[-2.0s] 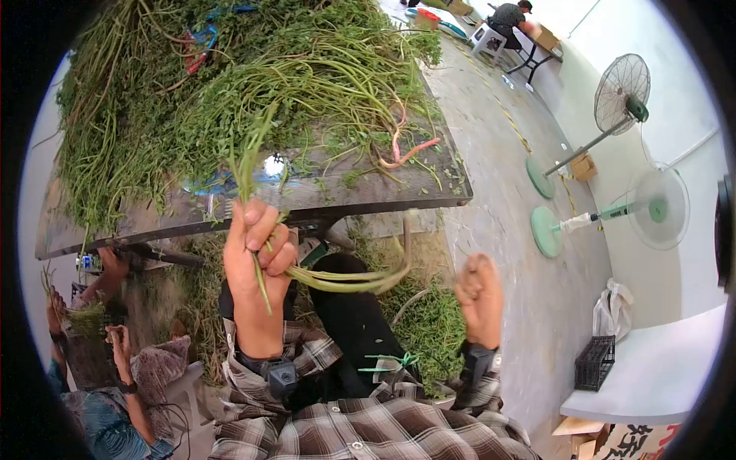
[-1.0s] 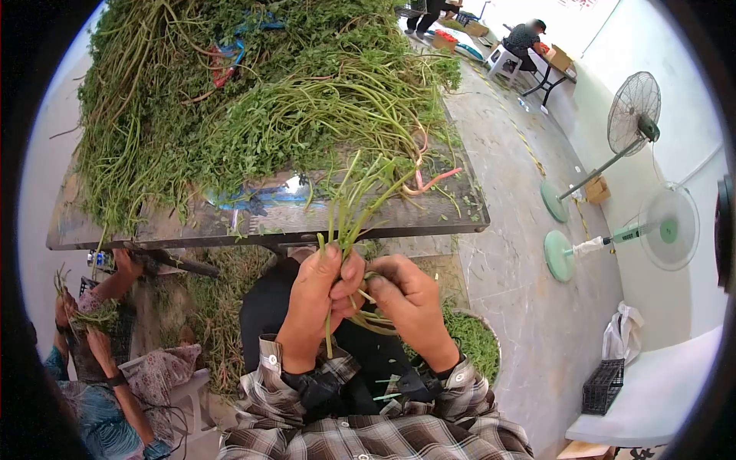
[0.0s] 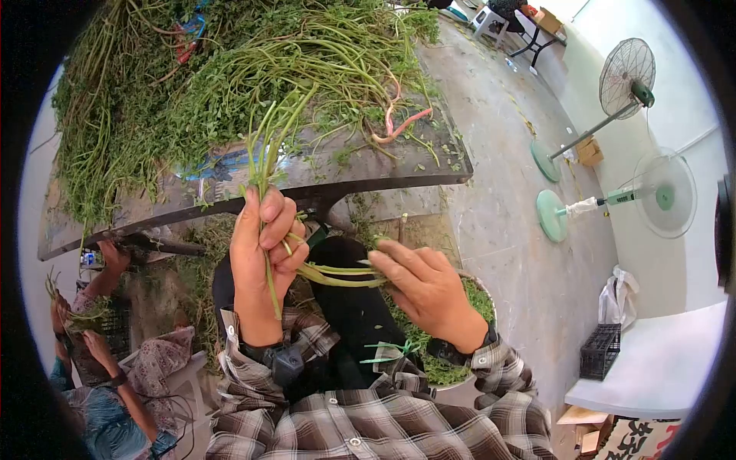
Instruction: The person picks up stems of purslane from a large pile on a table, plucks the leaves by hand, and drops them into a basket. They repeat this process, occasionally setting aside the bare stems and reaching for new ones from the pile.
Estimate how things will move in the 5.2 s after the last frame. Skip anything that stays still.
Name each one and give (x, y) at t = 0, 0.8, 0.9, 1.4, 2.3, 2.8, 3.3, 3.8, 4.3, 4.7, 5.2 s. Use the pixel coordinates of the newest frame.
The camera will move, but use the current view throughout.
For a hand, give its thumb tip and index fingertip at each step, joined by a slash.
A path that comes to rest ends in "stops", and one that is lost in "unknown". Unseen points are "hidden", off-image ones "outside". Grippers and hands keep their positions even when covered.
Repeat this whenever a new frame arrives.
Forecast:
bunch of bare purslane stems: (290, 255) (338, 262) (337, 265) (359, 270) (406, 262) (405, 263) (408, 268) (407, 265) (410, 263) (436, 279) (471, 279)
single bare purslane stem: (270, 282) (330, 308) (327, 298) (347, 303) (377, 328) (386, 328) hidden hidden hidden hidden hidden
left hand: (247, 185)/(266, 217) (313, 208)/(332, 241) (313, 205)/(331, 236) (369, 228)/(375, 244) (414, 274)/(417, 276) (416, 269)/(417, 268) (419, 277)/(417, 274) (418, 273)/(419, 265) (420, 275)/(418, 279) (426, 305)/(426, 305) (434, 306)/(424, 315)
right hand: (400, 285)/(387, 253) (414, 246)/(418, 246) (431, 244)/(429, 249) (451, 249)/(435, 256) (459, 237)/(457, 234) (456, 251)/(457, 239) (434, 260)/(439, 250) (417, 277)/(406, 265) (449, 269)/(432, 261) (409, 293)/(407, 278) (503, 255)/(495, 260)

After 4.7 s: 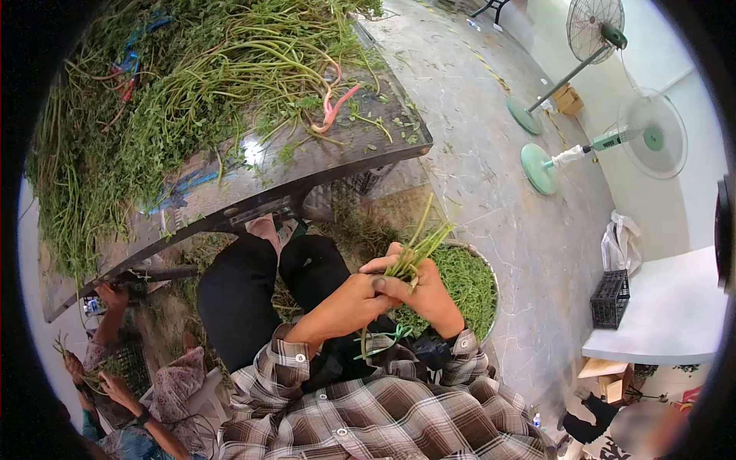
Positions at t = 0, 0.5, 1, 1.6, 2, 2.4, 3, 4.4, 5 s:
bunch of bare purslane stems: (405, 264) (446, 258) (498, 226) hidden hidden hidden hidden hidden hidden
single bare purslane stem: hidden hidden (385, 270) (366, 241) (366, 260) (378, 272) (431, 241) (390, 113) (395, 109)
left hand: (399, 294)/(401, 293) (408, 293)/(401, 304) (391, 272)/(386, 292) (372, 243)/(380, 257) (353, 228)/(370, 224) (359, 230)/(377, 229) (353, 231)/(376, 227) (392, 272)/(393, 252) (382, 274)/(383, 255)
right hand: (376, 285)/(372, 269) (479, 225)/(471, 232) (515, 216)/(510, 218) (430, 165)/(433, 173) (372, 269)/(369, 260) (367, 278)/(367, 272) (419, 241)/(413, 243) (387, 108)/(389, 102) (391, 110)/(393, 102)

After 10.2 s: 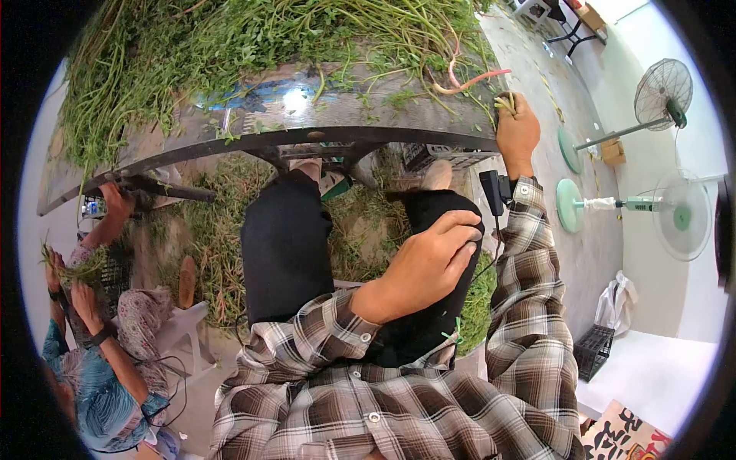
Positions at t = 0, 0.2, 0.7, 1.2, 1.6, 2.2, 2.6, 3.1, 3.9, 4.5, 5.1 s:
single bare purslane stem: (506, 105) (507, 105) (508, 106) (509, 106) (511, 107) (511, 106) (511, 105) (512, 106) (496, 208) hidden hidden
left hand: (471, 249)/(476, 237) (473, 251)/(478, 238) (472, 258)/(479, 244) (477, 263)/(483, 249) (476, 264)/(480, 249) (476, 270)/(480, 254) (474, 273)/(477, 258) (478, 279)/(479, 265) (484, 155)/(516, 122) (488, 150)/(497, 101) (481, 145)/(475, 98)
right hand: (501, 103)/(503, 95) (501, 102)/(503, 97) (504, 104)/(505, 97) (504, 105)/(504, 98) (503, 105)/(504, 98) (505, 102)/(506, 97) (504, 102)/(505, 96) (506, 105)/(505, 97) (493, 205)/(488, 203) (401, 239)/(402, 236) (379, 229)/(381, 221)

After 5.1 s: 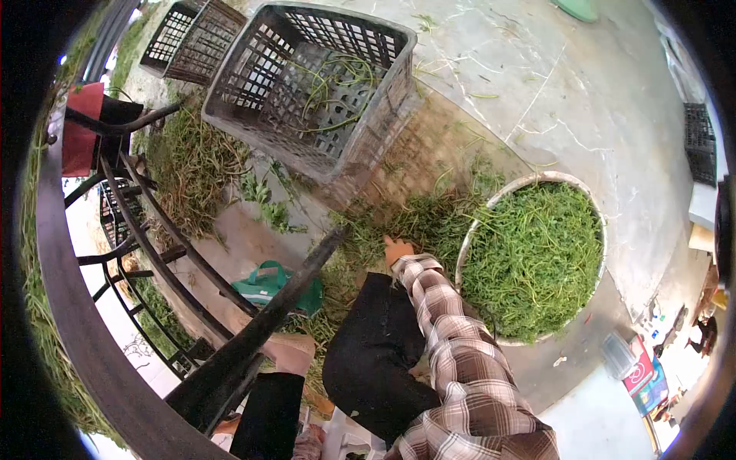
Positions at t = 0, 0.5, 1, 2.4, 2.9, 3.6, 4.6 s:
left hand: (246, 417)/(142, 363) (245, 385)/(154, 337) (244, 413)/(154, 366) outside outside outside outside
right hand: (392, 261)/(388, 246) (379, 226)/(369, 207) (389, 243)/(387, 235) outside outside outside outside

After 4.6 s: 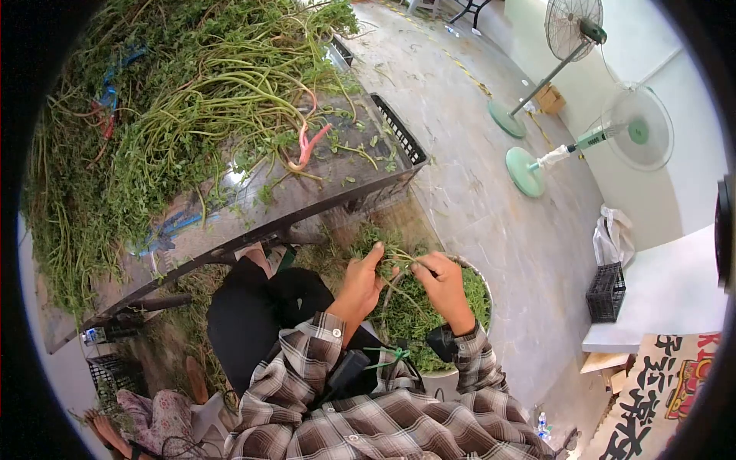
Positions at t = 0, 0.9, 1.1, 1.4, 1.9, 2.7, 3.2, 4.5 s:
handful of leafy purslane sprigs: (383, 251) (388, 268) (390, 263) (383, 268) (413, 273) (398, 270) (402, 274) (375, 271)
left hand: (378, 244)/(387, 248) (392, 262)/(364, 266) (395, 258)/(394, 264) (368, 261)/(364, 258) (408, 276)/(396, 277) (385, 261)/(391, 264) (406, 275)/(411, 279) (365, 257)/(372, 258)
right hand: (416, 268)/(417, 265) (413, 303)/(427, 309) (418, 307)/(433, 314) (435, 319)/(449, 328) (453, 291)/(455, 303) (426, 306)/(430, 311) (428, 298)/(430, 305) (439, 263)/(441, 262)

